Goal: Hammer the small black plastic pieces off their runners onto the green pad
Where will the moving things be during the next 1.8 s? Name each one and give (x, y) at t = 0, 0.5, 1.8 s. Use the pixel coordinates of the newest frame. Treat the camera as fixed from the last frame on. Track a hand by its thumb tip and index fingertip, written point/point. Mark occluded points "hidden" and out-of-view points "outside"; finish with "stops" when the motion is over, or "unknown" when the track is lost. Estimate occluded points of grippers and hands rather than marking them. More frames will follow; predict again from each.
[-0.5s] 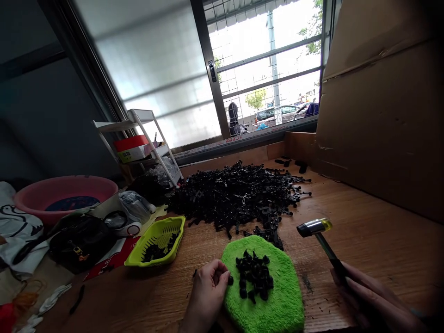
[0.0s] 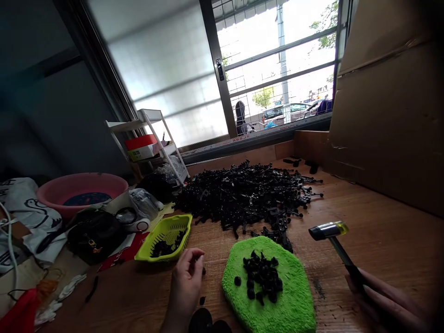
left hand: (205, 257)/(208, 257) (211, 264)/(210, 272) (270, 212)/(266, 217)

